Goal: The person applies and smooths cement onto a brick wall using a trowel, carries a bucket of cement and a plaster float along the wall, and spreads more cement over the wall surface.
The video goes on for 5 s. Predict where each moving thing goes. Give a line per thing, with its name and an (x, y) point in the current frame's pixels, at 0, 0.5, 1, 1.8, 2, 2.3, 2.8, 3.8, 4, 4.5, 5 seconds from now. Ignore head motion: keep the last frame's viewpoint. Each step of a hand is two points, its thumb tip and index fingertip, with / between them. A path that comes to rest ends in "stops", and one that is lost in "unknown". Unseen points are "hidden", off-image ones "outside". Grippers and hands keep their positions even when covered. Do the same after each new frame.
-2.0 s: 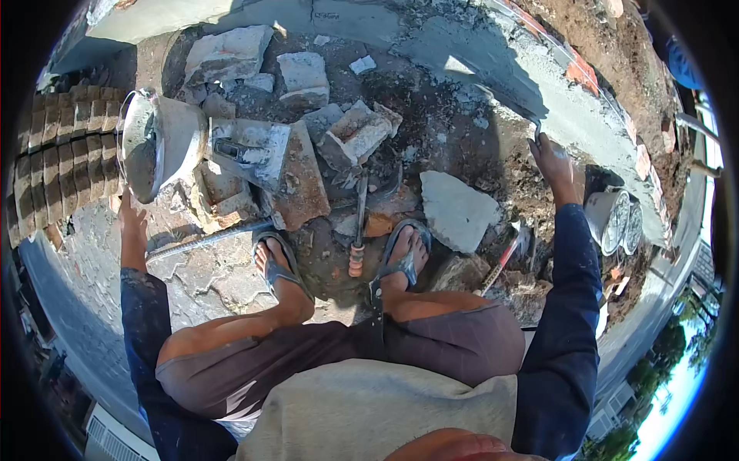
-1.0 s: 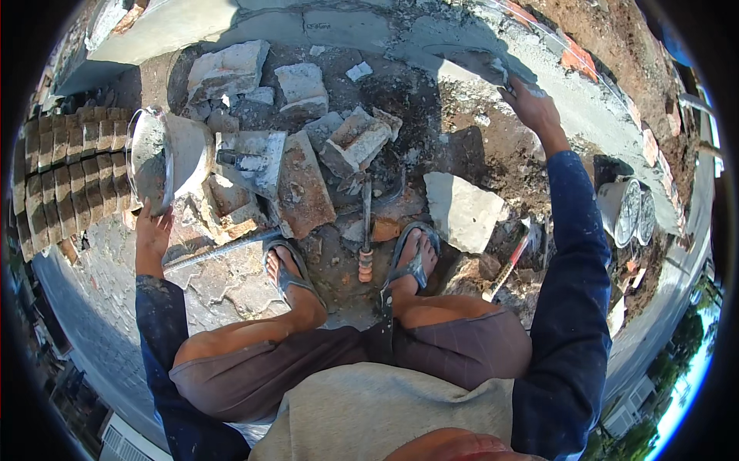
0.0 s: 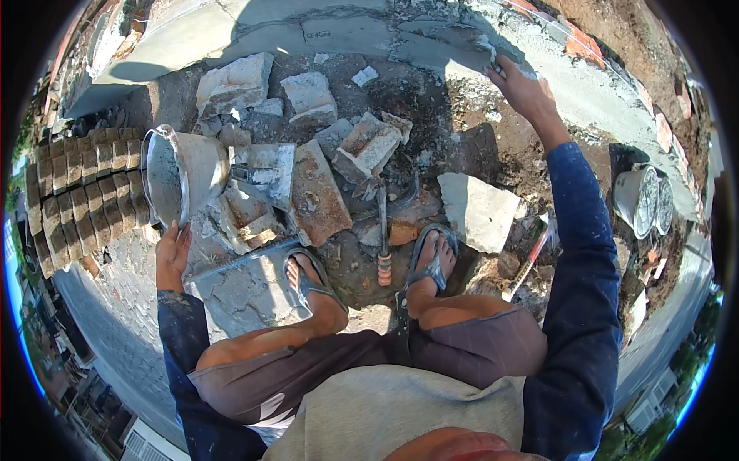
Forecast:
white cement bucket: (182, 175) (183, 176) (180, 177) (176, 180) (179, 178) (183, 175) (182, 174) (178, 175) (182, 172) (169, 169) (91, 270)
pointed trowel: (471, 48) (508, 86) (550, 78) (558, 82) (589, 79) (619, 94) (550, 54) (599, 104) (565, 147) (557, 221) (591, 460)
left hand: (173, 222)/(178, 219) (175, 223)/(179, 220) (173, 223)/(178, 221) (171, 227)/(175, 224) (172, 223)/(176, 221) (174, 220)/(179, 217) (175, 219)/(180, 216) (165, 216)/(174, 218) (165, 206)/(177, 209) (141, 206)/(135, 188) (60, 307)/(68, 290)
right hand: (489, 73)/(497, 65) (531, 115)/(539, 109) (567, 112)/(575, 106) (584, 114)/(591, 107) (600, 112)/(606, 101) (624, 120)/(632, 115) (572, 95)/(576, 84) (609, 144)/(603, 158) (574, 181)/(571, 187) (547, 277)/(554, 269) outside

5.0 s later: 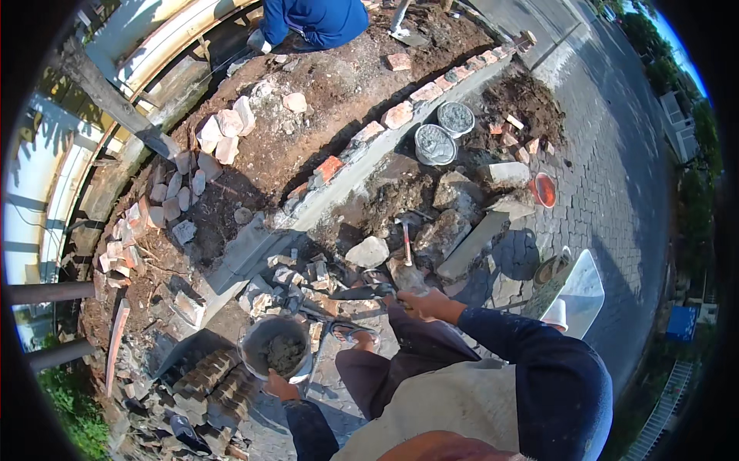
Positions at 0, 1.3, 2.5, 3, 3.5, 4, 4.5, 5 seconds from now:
white cement bucket: (277, 349) (340, 337) (423, 340) (394, 325) (449, 268) (492, 195) (560, 193) (575, 147)
pointed trowel: (408, 278) (360, 327) (492, 350) (567, 336) (587, 286) (597, 279) (635, 209) (626, 169)
left hand: (270, 370)/(268, 370) (300, 341)/(297, 351) (396, 346)/(385, 343) (394, 347)/(386, 334) (456, 291)/(446, 286) (494, 216)/(491, 214) (566, 203)/(557, 198) (584, 163)/(577, 158)
right hand: (407, 309)/(399, 296) (397, 355)/(395, 348) (488, 391)/(494, 372) (551, 367)/(553, 361) (578, 307)/(579, 307) (593, 279)/(593, 280) (634, 222)/(633, 222) (630, 181)/(629, 182)

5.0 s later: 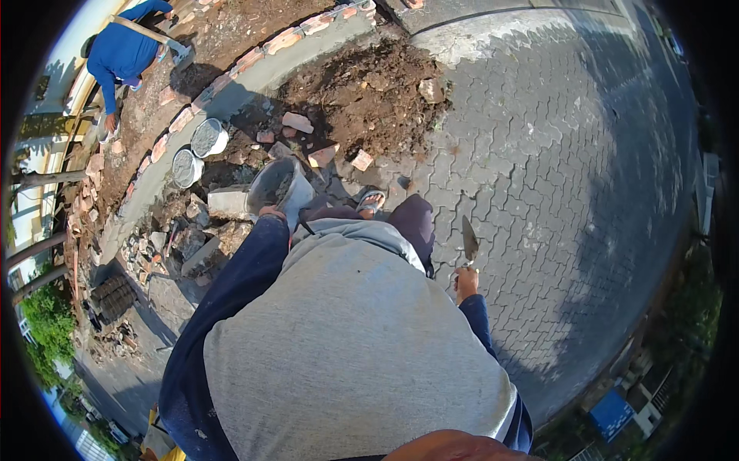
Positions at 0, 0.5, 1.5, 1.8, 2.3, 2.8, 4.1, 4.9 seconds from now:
white cement bucket: (279, 190) (316, 183) (358, 190) (378, 175) (346, 169) (255, 222) (193, 225) (174, 243)
pointed trowel: (470, 242) (514, 147) (320, 5) (327, 3) (205, 61) (185, 100) (123, 220) (133, 208)
left hand: (281, 218)/(277, 208) (333, 201)/(322, 197) (382, 183)/(379, 191) (386, 156)/(388, 160) (341, 162)/(346, 163) (263, 210)/(267, 212) (186, 237)/(194, 230) (173, 236)/(171, 233)
right hand: (458, 268)/(459, 269) (520, 173)/(523, 172) (351, 5)/(351, 5) (350, 2)/(351, 1) (228, 47)/(225, 49) (195, 92)/(194, 93) (132, 220)/(131, 218) (134, 200)/(133, 196)

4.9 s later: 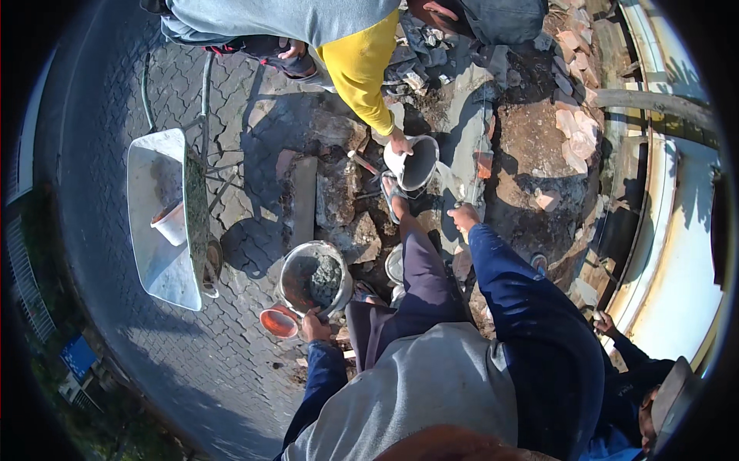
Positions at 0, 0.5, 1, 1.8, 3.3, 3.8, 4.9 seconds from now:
white cement bucket: (315, 280) (323, 321) (348, 269) (346, 258) (375, 404) (374, 393) (343, 415)
pointed trowel: (450, 184) (452, 138) (418, 50) (430, 63) (302, 306) (198, 349) (264, 427)
rectangular plaster float: hidden hidden (450, 49) (466, 72) (301, 226) (227, 281) (244, 402)
left hand: (316, 306)/(320, 308) (328, 344)/(328, 346) (357, 298)/(355, 294) (350, 285)/(343, 282) (381, 400)/(382, 399) (375, 394)/(382, 389) (334, 415)/(338, 412)
right hand: (451, 210)/(457, 212) (449, 168)/(458, 162) (416, 55)/(422, 49) (451, 76)/(457, 69) (291, 303)/(289, 291) (204, 344)/(201, 341) (248, 422)/(248, 422)

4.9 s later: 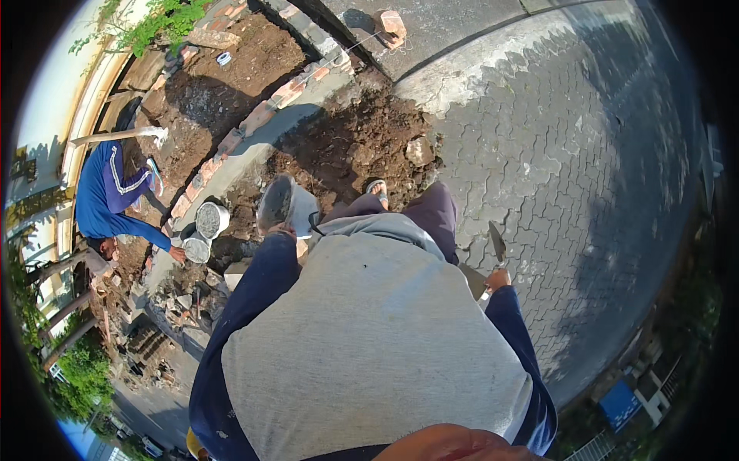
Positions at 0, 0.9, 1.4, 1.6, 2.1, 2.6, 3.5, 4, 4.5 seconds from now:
white cement bucket: (288, 207) (406, 224) (438, 193) (421, 197) (386, 157) (385, 139) (346, 120) (347, 119) (347, 126)
pointed trowel: (498, 244) (454, 22) (375, 45) (343, 65) (353, 89) (396, 26) (347, 101) (368, 121) (362, 79)
rectangular plaster float: (473, 280) (464, 57) (410, 65) (386, 82) (340, 143) (321, 113) stops
left hand: (287, 224)/(289, 218) (415, 226)/(416, 219) (464, 186)/(464, 186) (440, 190)/(445, 194) (410, 160)/(413, 163) (401, 147)/(401, 157) (336, 127)/(345, 134) (335, 128)/(344, 134) (332, 140)/(344, 147)
right hand: (485, 283)/(488, 280) (485, 36)/(477, 26) (413, 39)/(399, 31) (384, 54)/(369, 49) (389, 66)/(372, 64) (419, 25)/(419, 20) (348, 79)/(344, 79) (371, 104)/(365, 105) (377, 70)/(372, 68)

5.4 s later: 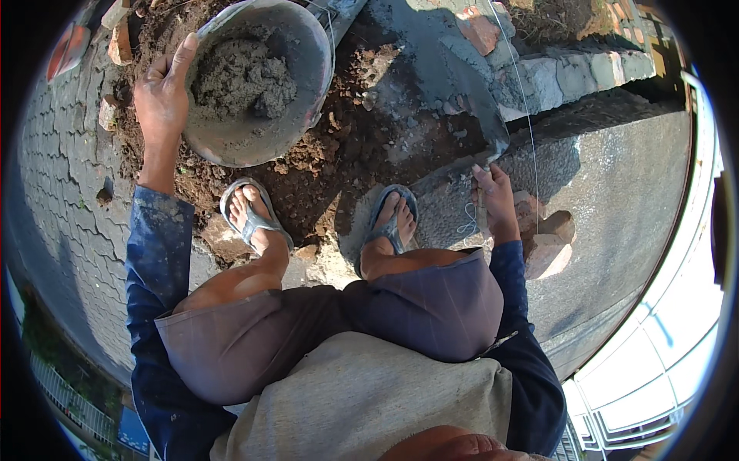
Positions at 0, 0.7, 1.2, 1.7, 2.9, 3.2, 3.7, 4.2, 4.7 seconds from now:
pointed trowel: (486, 119) (456, 83) (481, 96) (443, 95) (496, 142) (387, 122) (287, 118) (391, 61) (472, 85)
left hand: (191, 42)/(184, 74) (196, 48)/(190, 63) (187, 57)/(190, 45) (196, 48)/(193, 53) (196, 39)/(188, 78) (200, 37)/(194, 64) (214, 38)/(207, 75) (193, 40)/(191, 78) (192, 44)/(188, 79)
right hand: (476, 167)/(475, 172) (440, 122)/(441, 125) (466, 161)/(464, 165) (448, 151)/(455, 152) (494, 188)/(479, 199) (413, 177)/(416, 165) (346, 118)/(331, 103) (398, 124)/(399, 110) (469, 137)/(472, 134)

